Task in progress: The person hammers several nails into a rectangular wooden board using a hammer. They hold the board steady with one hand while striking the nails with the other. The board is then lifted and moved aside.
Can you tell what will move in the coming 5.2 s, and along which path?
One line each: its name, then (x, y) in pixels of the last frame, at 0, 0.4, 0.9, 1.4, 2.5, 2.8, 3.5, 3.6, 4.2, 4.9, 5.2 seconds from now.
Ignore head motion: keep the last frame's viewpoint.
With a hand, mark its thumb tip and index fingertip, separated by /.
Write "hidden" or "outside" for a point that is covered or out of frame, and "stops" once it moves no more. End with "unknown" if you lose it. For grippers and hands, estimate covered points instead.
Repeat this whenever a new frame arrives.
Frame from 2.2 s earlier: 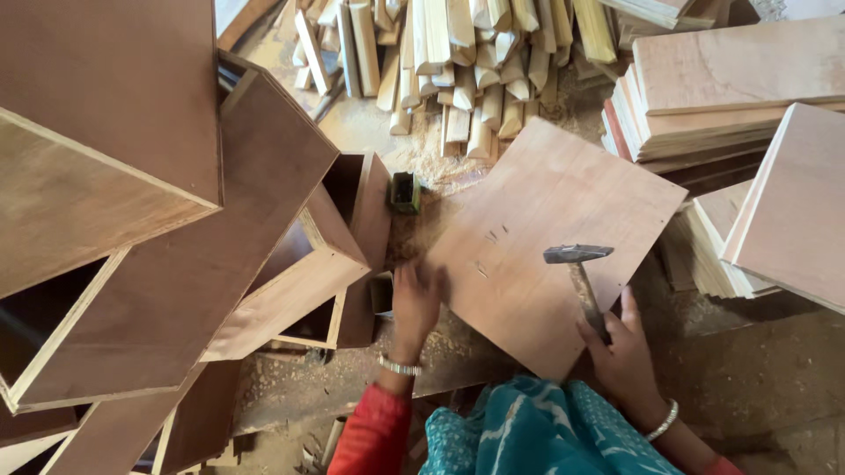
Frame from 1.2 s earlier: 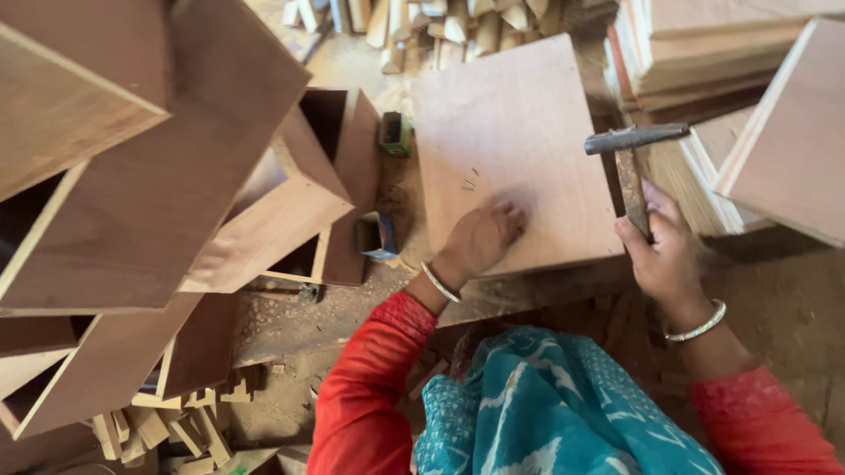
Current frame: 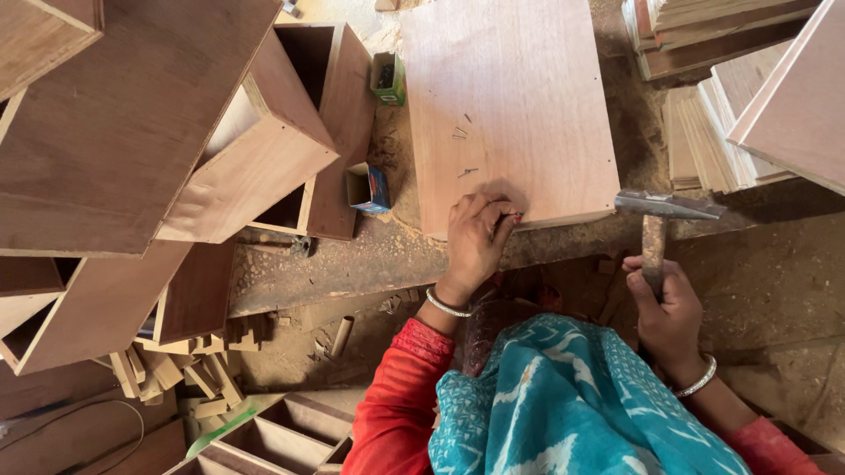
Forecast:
hammer with wooden handle: (655, 232) (623, 229) (568, 229) (569, 235) (571, 260) (571, 230) (558, 218) (577, 218) (554, 226) (590, 231) (568, 214)
left hand: (515, 218)/(512, 208) (516, 218)/(512, 210) (516, 218)/(513, 211) (516, 222)/(512, 213) (512, 222)/(503, 186) (513, 222)/(504, 187) (513, 220)/(504, 183) (513, 220)/(504, 184) (512, 219)/(504, 184) (511, 215)/(503, 183) (506, 224)/(497, 192)
right hand: (633, 275)/(631, 266) (613, 272)/(613, 258) (589, 263)/(612, 259) (593, 268)/(621, 265) (608, 270)/(616, 250) (618, 263)/(629, 242) (599, 246)/(619, 241) (616, 251)/(625, 241) (594, 251)/(615, 242) (603, 260)/(625, 255) (606, 252)/(634, 255)

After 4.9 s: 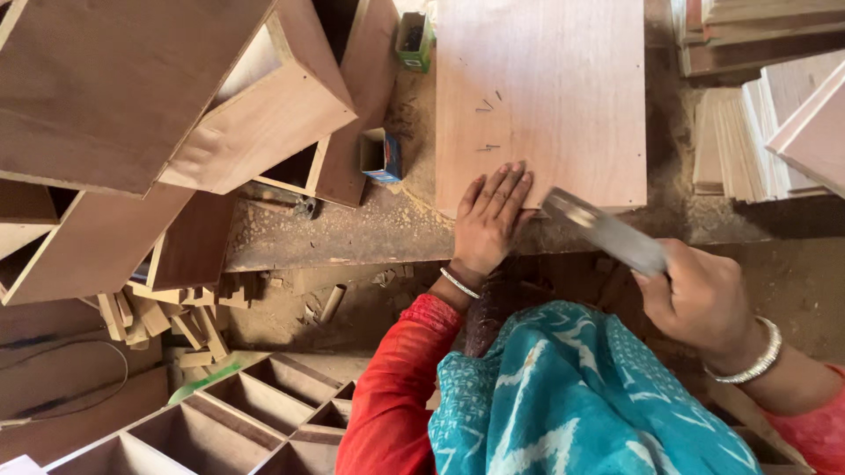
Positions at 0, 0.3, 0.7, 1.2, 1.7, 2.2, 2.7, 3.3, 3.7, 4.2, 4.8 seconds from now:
hammer with wooden handle: (610, 235) (586, 217) (589, 222) (599, 210) (588, 207) (592, 202) (557, 212) (480, 215) (488, 221) (488, 248) (485, 216)
left hand: (529, 211)/(526, 177) (523, 219)/(521, 185) (477, 157)/(475, 152) (445, 200)/(445, 192) (443, 204)/(447, 196) (444, 202)/(447, 193) (443, 199)/(447, 191) (445, 203)/(447, 193) (442, 205)/(447, 195) (439, 212)/(446, 170) (442, 210)/(445, 170)
right hand: (620, 265)/(641, 264) (619, 260)/(646, 266) (612, 265)/(635, 274) (600, 255)/(617, 270) (583, 245)/(595, 263) (586, 241)/(601, 260) (562, 251)/(581, 264) (502, 251)/(528, 262) (505, 257)/(532, 266) (516, 269)/(537, 254) (509, 249)/(531, 253)

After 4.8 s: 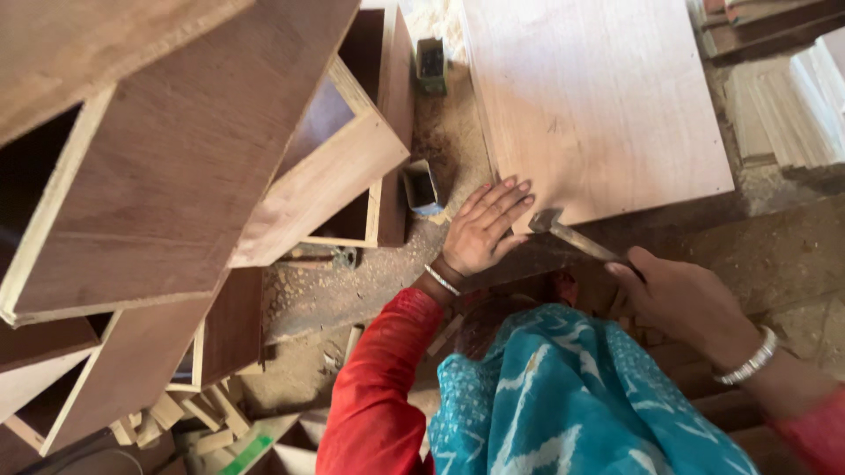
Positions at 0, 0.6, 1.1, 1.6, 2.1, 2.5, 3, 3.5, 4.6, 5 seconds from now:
hammer with wooden handle: (574, 237) (690, 277) (575, 251) (711, 240) (796, 281) (807, 283) (710, 311) (653, 353) (642, 303) (615, 284)
plywood box with rectangular board panel: (593, 96) (593, 96) (593, 96) (636, 112) (636, 138) stops
small metal nail: hidden hidden hidden hidden hidden hidden (623, 242) (595, 251) hidden hidden
left hand: (526, 238)/(531, 196) (527, 243)/(533, 203) (527, 241)/(535, 200) (572, 258)/(594, 222) (601, 181)/(591, 161) (602, 176)/(596, 167) (615, 238)/(622, 235) (591, 250)/(598, 245) (578, 247)/(611, 226) (578, 247)/(605, 228)
right hand: (615, 271)/(634, 271) (661, 296)/(661, 288) (614, 285)/(631, 286) (716, 286)/(714, 302) (791, 330)/(774, 340) (803, 329)/(783, 341) (688, 352)/(667, 359) (628, 391)/(611, 396) (642, 353)/(650, 359) (622, 339)/(636, 353)

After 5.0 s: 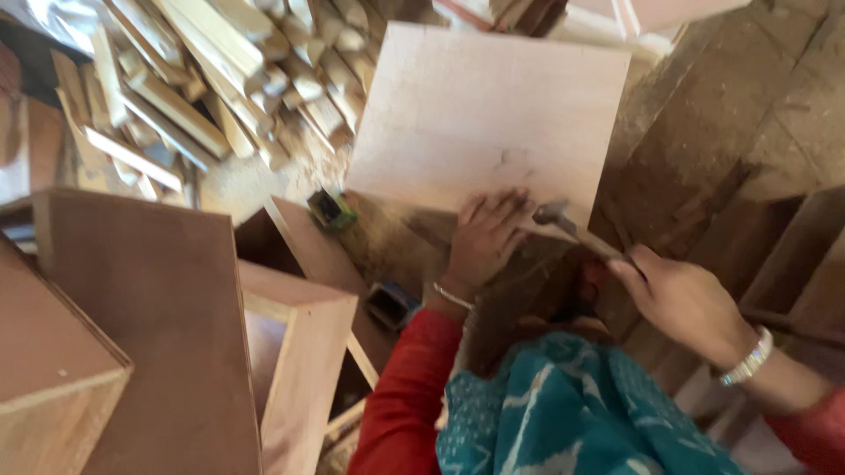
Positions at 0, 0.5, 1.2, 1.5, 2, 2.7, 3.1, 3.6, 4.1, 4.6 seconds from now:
hammer with wooden handle: (578, 232) (612, 237) (605, 245) (596, 238) (617, 236) (576, 216) (498, 194) (505, 220) (507, 278) (503, 231)
left hand: (524, 230)/(528, 201) (522, 226)/(529, 195) (526, 225)/(518, 184) (532, 218)/(524, 185) (484, 151)/(468, 140) (455, 199)/(454, 192) (455, 196)/(453, 190) (444, 194)/(432, 181) (430, 174)/(432, 190) (433, 177)/(437, 187)
right hand: (622, 272)/(644, 273) (632, 277)/(648, 272) (632, 290)/(648, 273) (616, 275)/(631, 275) (634, 285)/(639, 295) (600, 261)/(609, 271) (536, 229)/(557, 230) (549, 248)/(572, 245) (547, 284)/(557, 262) (538, 255)/(569, 242)

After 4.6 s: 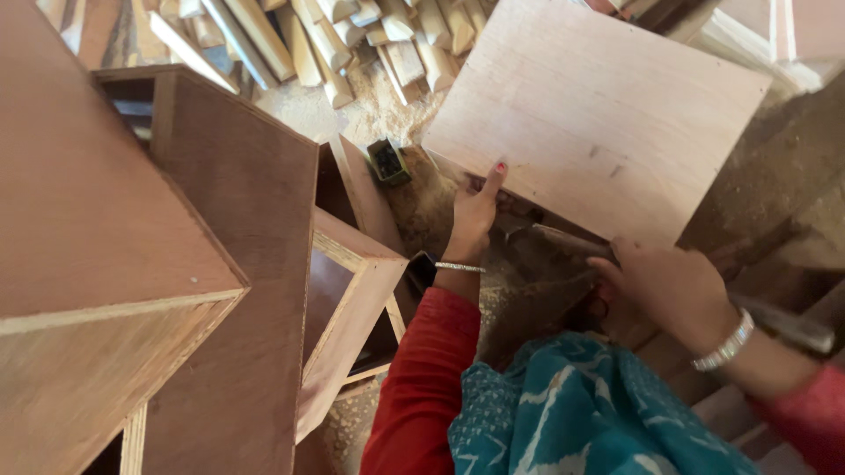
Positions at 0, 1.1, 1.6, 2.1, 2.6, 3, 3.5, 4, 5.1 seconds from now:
hammer with wooden handle: (565, 240) (661, 219) (666, 227) (748, 193) (691, 109) (634, 111) (519, 126) (510, 122) (506, 121)
left hand: (502, 166)/(499, 176) (503, 162)/(499, 169) (549, 163)/(531, 168) (591, 156)/(590, 141) (460, 139)/(456, 133) (464, 142)/(462, 132) (465, 143)/(463, 132) (463, 143)/(461, 133) (456, 126)/(469, 143)
right hand: (597, 274)/(631, 269) (629, 243)/(634, 236) (693, 273)/(694, 294) (765, 247)/(744, 273) (714, 163)/(696, 191) (669, 156)/(666, 185) (565, 143)/(588, 152) (554, 139)/(578, 142) (550, 146)/(570, 145)

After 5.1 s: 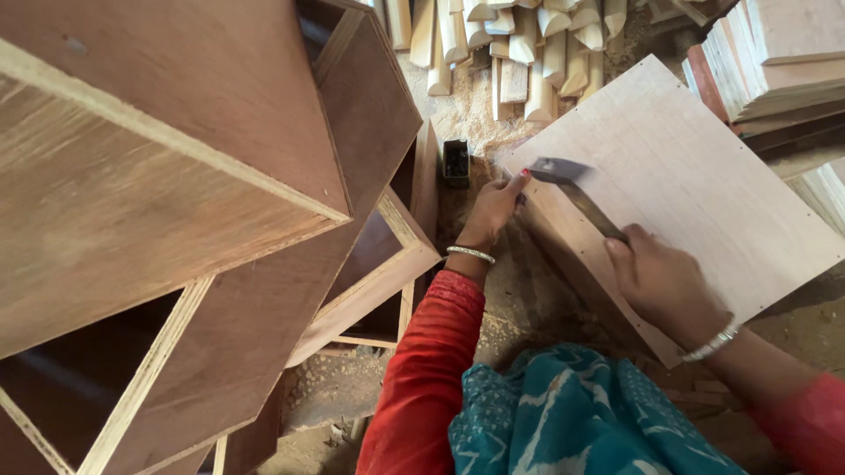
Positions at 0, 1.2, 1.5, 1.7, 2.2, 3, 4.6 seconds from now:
hammer with wooden handle: (578, 197) (661, 201) (570, 188) (558, 201) (823, 303) hidden (524, 298)
plywood box with rectangular board panel: (665, 208) (665, 208) (665, 208) (665, 208) (665, 208) (665, 208) (687, 240)
left hand: (524, 174)/(526, 193) (523, 173)/(521, 198) (520, 168)/(522, 193) (518, 167)/(520, 191) (611, 219)/(599, 204) (468, 254)/(457, 236) (580, 365)/(574, 329)
right hand: (608, 237)/(623, 244) (634, 241)/(636, 241) (615, 238)/(631, 240) (599, 236)/(616, 246) (788, 359)/(750, 372) (573, 367)/(572, 367) outside

